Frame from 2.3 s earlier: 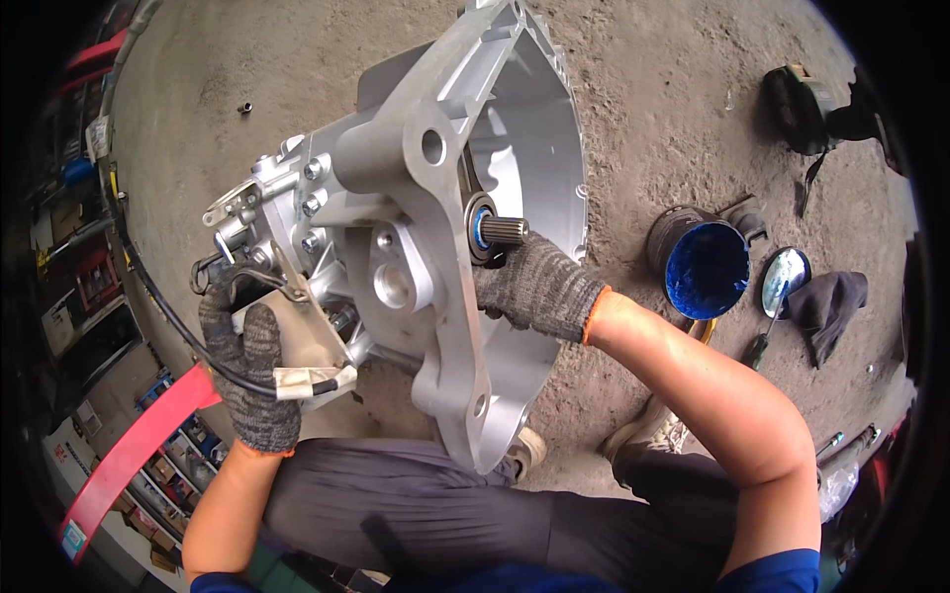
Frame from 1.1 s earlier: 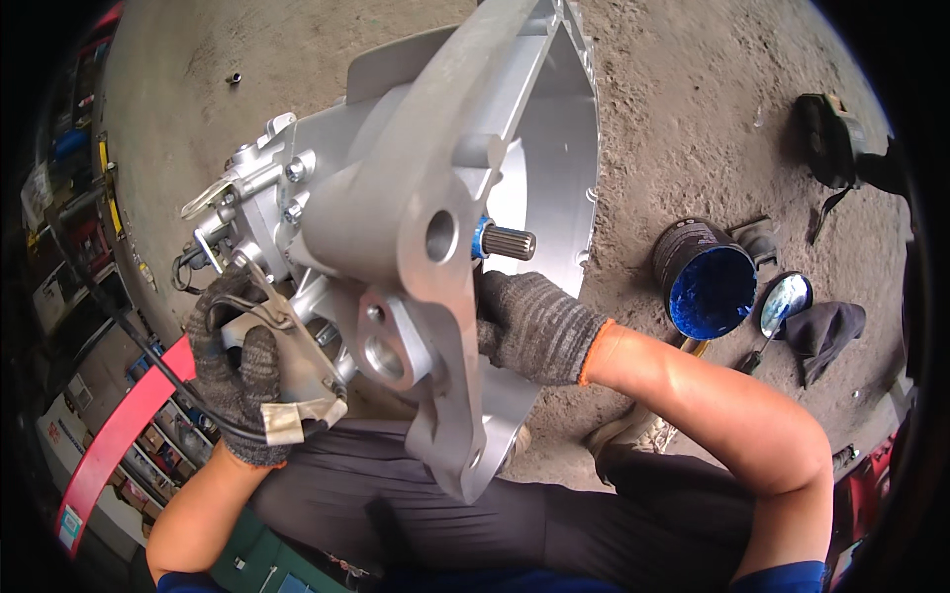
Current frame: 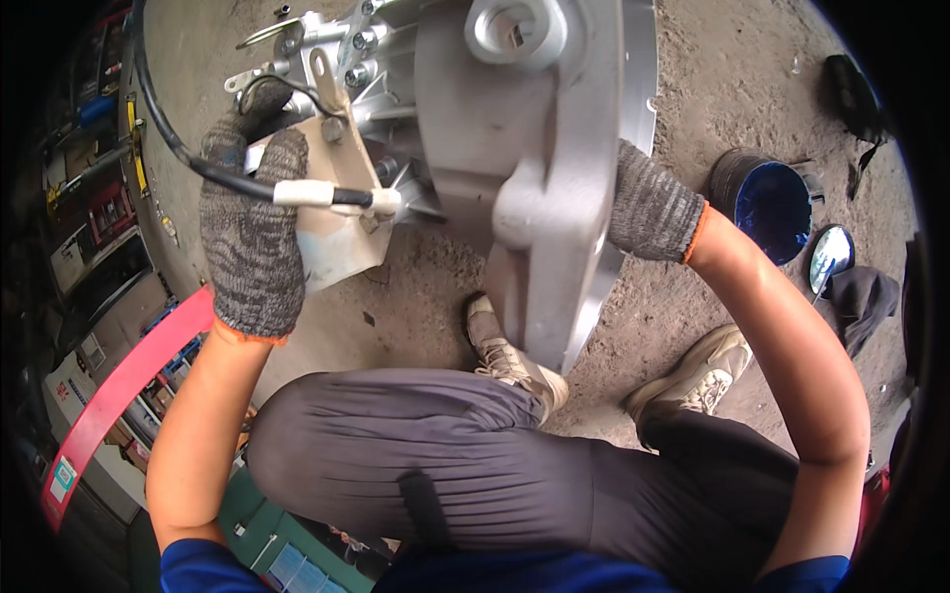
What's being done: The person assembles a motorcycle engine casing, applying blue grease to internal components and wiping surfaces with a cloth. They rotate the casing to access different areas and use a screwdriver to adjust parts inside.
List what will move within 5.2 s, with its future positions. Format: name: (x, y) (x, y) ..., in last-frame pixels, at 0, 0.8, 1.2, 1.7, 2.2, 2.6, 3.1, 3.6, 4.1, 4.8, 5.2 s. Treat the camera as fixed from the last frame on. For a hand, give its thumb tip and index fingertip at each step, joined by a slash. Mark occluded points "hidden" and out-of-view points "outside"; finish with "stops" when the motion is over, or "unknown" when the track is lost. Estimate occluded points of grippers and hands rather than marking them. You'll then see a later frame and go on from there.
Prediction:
silver aluminium gearbox casing: (497, 126) (503, 124) (496, 120) (488, 123) (477, 123) (486, 132) (487, 130) (481, 125) (471, 118) (492, 115) (485, 117)
left hand: (284, 171)/(280, 127) (276, 157)/(287, 111) (277, 148)/(283, 107) (284, 145)/(282, 108) (287, 151)/(287, 118) (287, 158)/(281, 119) (280, 155)/(284, 122) (289, 162)/(281, 126) (291, 150)/(283, 120) (293, 145)/(289, 110) (283, 163)/(288, 126)
right hand: (539, 219)/(542, 188) (530, 211)/(521, 181) (531, 211)/(533, 186) (541, 221)/(516, 186) (551, 207)/(535, 191) (540, 208)/(509, 205) (549, 224)/(553, 185) (520, 189)/(531, 205) (515, 163)/(510, 150) (482, 170)/(490, 175) (548, 180)/(571, 200)

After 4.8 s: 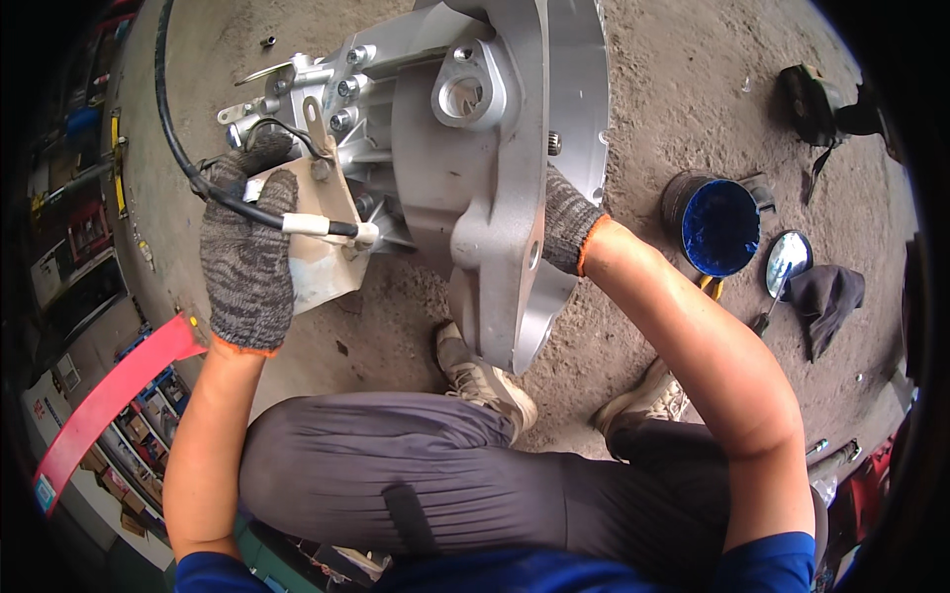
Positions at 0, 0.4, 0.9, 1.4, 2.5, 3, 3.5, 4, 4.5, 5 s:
silver aluminium gearbox casing: (453, 156) (447, 157) (452, 166) (426, 143) (430, 149) (426, 148) (426, 143) (431, 153) (453, 147) (424, 150)
steel clutch fork with release bearing: hidden hidden hidden (489, 135) (496, 141) (497, 149) (503, 149) (494, 146) (486, 143) (477, 139)
left hand: (278, 181)/(275, 148) (268, 196)/(273, 163) (274, 205)/(268, 166) (271, 174)/(270, 146) (282, 199)/(275, 164) (284, 197)/(274, 163) (285, 194)/(273, 160) (285, 194)/(277, 161) (293, 183)/(284, 152) (276, 202)/(263, 175)
right hand: (445, 206)/(452, 210) (502, 213)/(525, 230) (465, 228)/(471, 239) (476, 242)/(496, 255) (445, 104)/(469, 129) (444, 92)/(472, 109) (450, 88)/(465, 116) (433, 206)/(464, 172) (448, 197)/(450, 197) (497, 203)/(483, 177)

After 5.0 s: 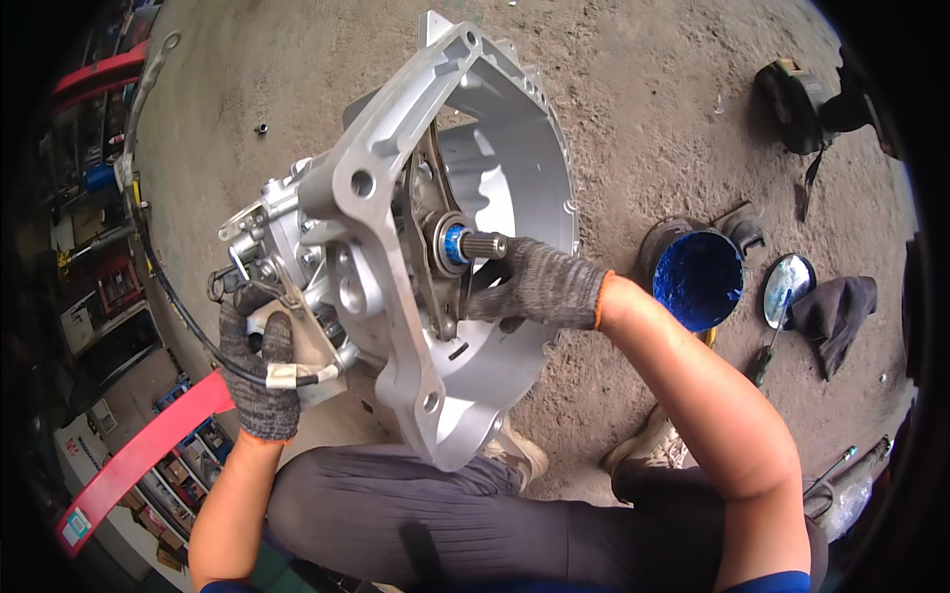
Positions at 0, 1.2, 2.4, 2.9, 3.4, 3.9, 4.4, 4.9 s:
silver aluminium gearbox casing: (401, 252) (390, 258) (402, 230) (387, 241) (417, 253) (418, 259) (419, 243) (420, 248)
yellow-handled needle-nose pliers: (708, 337) (708, 337) (708, 337) (758, 354) (498, 213) (471, 189) (462, 194) (453, 199)
left hand: (280, 315)/(266, 291) (279, 326)/(265, 303) (275, 303)/(270, 278) (283, 314)/(274, 287) (295, 311)/(280, 278) (295, 315)/(280, 281) (299, 315)/(292, 289) (298, 319)/(287, 294)
right hand: (466, 301)/(456, 272) (430, 185)/(419, 180) (745, 305)/(758, 291) (750, 371)/(751, 357) (513, 230)/(541, 231) (473, 225)/(500, 231) (446, 224)/(458, 211) (451, 241)/(481, 234)

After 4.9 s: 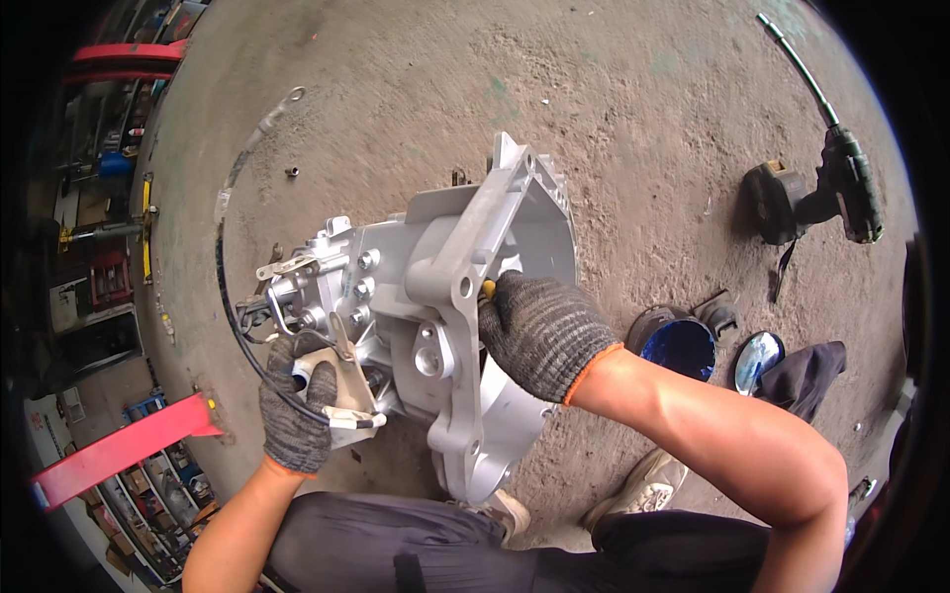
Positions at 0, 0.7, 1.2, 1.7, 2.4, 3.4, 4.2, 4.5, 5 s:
silver aluminium gearbox casing: (438, 319) (419, 324) (419, 324) (423, 325) (419, 319) (409, 338) (438, 327) (428, 328) (442, 332)
yellow-handled needle-nose pliers: (488, 288) (557, 307) (549, 262) (522, 249) (512, 249) (541, 294) hidden hidden hidden
left hand: (326, 367)/(317, 343) (258, 357)/(251, 321) (383, 193)/(396, 171) (453, 186)/(463, 180) (432, 188)/(442, 185) (455, 202)/(464, 199) (467, 206)/(474, 204) stops
right hand: (476, 320)/(498, 314) (576, 332)/(580, 317) (512, 288)/(511, 269) (475, 277)/(473, 252) (469, 277)/(462, 260) (569, 314)/(554, 279) (516, 323)/(521, 299) (482, 323)/(501, 312) (469, 323)/(483, 311)

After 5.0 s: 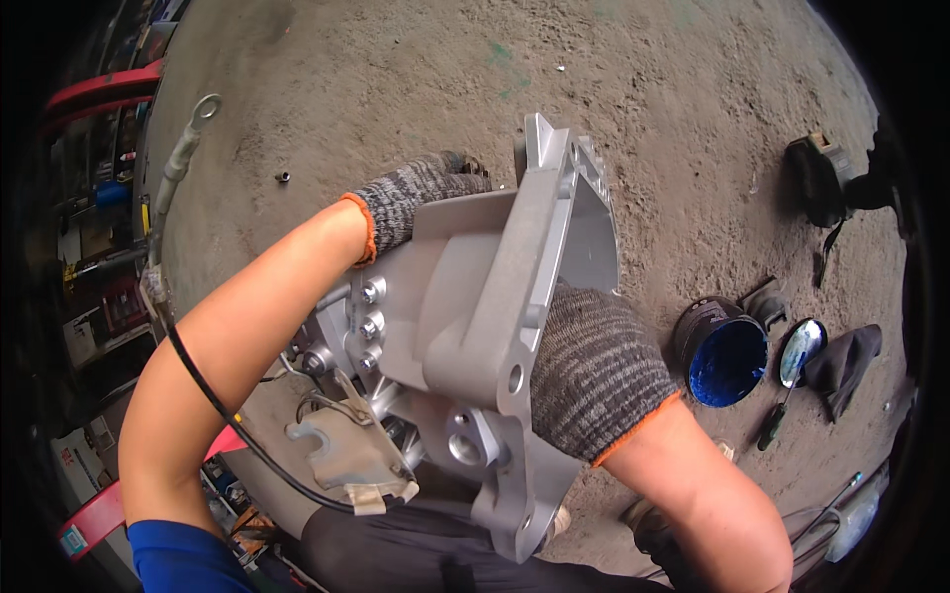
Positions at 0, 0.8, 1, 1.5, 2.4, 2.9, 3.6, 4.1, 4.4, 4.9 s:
silver aluminium gearbox casing: (468, 341) (466, 350) (462, 343) (430, 334) (519, 449) (432, 329) hidden hidden hidden hidden
yellow-handled needle-nose pliers: hidden hidden hidden (608, 307) (829, 263) (581, 278) (540, 260) (550, 263) (566, 319) (534, 296)
steel clutch fork with release bearing: hidden hidden hidden (485, 331) (565, 448) (480, 328) (476, 339) hidden hidden hidden
left hand: (481, 201)/(488, 198) (479, 201)/(486, 192) (477, 193)/(486, 187) (439, 155)/(447, 147) (183, 457)/(195, 243) (436, 174)/(437, 174) unknown
right hand: (502, 354)/(516, 332) (501, 358)/(519, 334) (506, 363)/(526, 335) (611, 336)/(621, 334) (808, 327)/(803, 218) (541, 295)/(537, 263) (497, 295)/(493, 278) (535, 293)/(539, 249) (591, 346)/(589, 297) (559, 322)/(559, 300)

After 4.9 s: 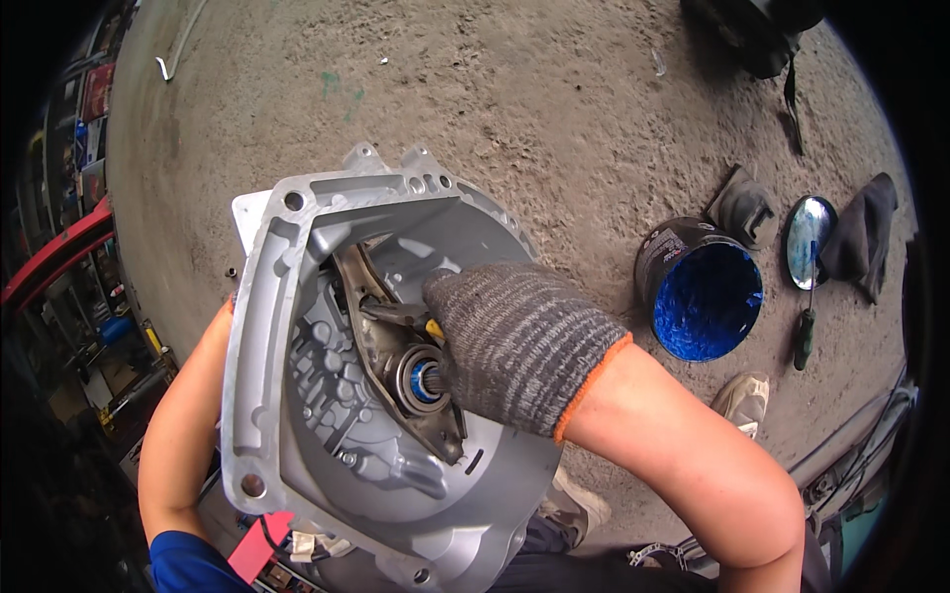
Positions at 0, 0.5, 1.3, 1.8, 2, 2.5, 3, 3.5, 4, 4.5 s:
silver aluminium gearbox casing: hidden hidden hidden hidden hidden (389, 382) (412, 382) (423, 378) (393, 383) (389, 374)
yellow-handled needle-nose pliers: (420, 322) (399, 302) (405, 309) (422, 324) (427, 324) (443, 312) (449, 309) (460, 303) (463, 315) (466, 326)
right hand: (455, 342)/(458, 312) (435, 336)/(449, 307) (437, 343)/(442, 310) (443, 356)/(454, 324) (449, 358)/(463, 326) (438, 354)/(471, 311) (435, 334)/(466, 306) (435, 326)/(464, 301) (446, 265)/(472, 241) (477, 353)/(512, 336)

